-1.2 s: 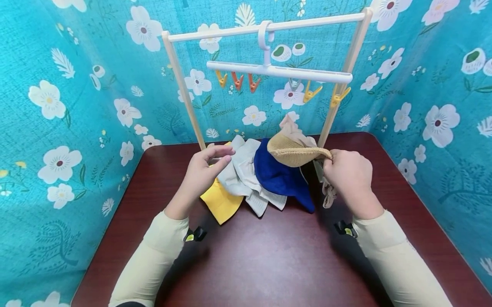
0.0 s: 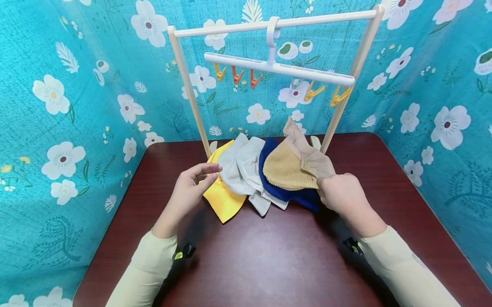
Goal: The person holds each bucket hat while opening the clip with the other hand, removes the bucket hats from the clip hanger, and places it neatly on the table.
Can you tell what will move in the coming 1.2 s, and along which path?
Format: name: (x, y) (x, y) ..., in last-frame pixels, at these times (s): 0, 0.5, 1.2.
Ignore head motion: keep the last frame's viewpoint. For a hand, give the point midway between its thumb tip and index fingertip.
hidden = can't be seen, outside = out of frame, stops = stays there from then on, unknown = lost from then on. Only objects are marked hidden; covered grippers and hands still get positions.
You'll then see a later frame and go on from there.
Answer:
right hand: (330, 190) (325, 197) (320, 210)

